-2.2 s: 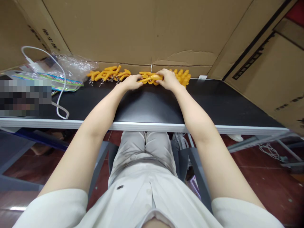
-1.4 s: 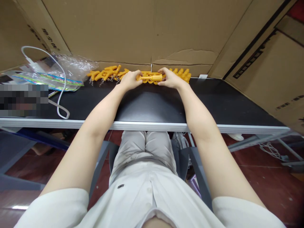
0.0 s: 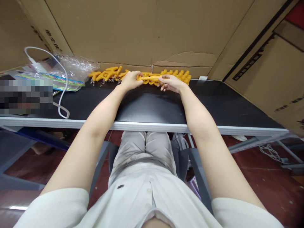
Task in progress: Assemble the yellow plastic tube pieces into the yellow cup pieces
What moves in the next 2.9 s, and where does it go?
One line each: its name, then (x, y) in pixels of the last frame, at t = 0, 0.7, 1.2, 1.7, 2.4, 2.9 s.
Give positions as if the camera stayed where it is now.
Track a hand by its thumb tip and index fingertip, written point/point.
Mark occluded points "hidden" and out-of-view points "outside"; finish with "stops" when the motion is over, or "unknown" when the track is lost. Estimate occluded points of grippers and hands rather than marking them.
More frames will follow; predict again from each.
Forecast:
right hand: (154, 75)/(158, 80) (156, 75)/(158, 79) (153, 73)/(157, 79) (154, 69)/(157, 78) (157, 64)/(156, 80) (154, 76)/(157, 78)

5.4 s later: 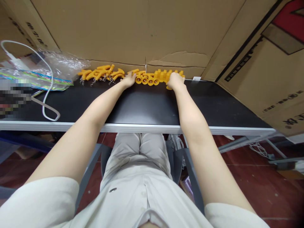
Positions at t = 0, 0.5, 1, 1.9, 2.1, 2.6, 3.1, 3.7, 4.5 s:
yellow T-handle corkscrew: hidden hidden (111, 74) (115, 53) (118, 57) (124, 67) (129, 68) (136, 77) (134, 77)
yellow flared plastic sleeve: (170, 85) (162, 86) (162, 86) (162, 86) (161, 86) (156, 82) (147, 83) (151, 78) (150, 77)
right hand: (167, 85)/(167, 78) (158, 88)/(160, 82) (159, 89)/(161, 84) (159, 88)/(161, 84) (157, 88)/(161, 83) (155, 90)/(154, 83) (144, 88)/(146, 86) (146, 82)/(148, 77) (145, 77)/(150, 78)

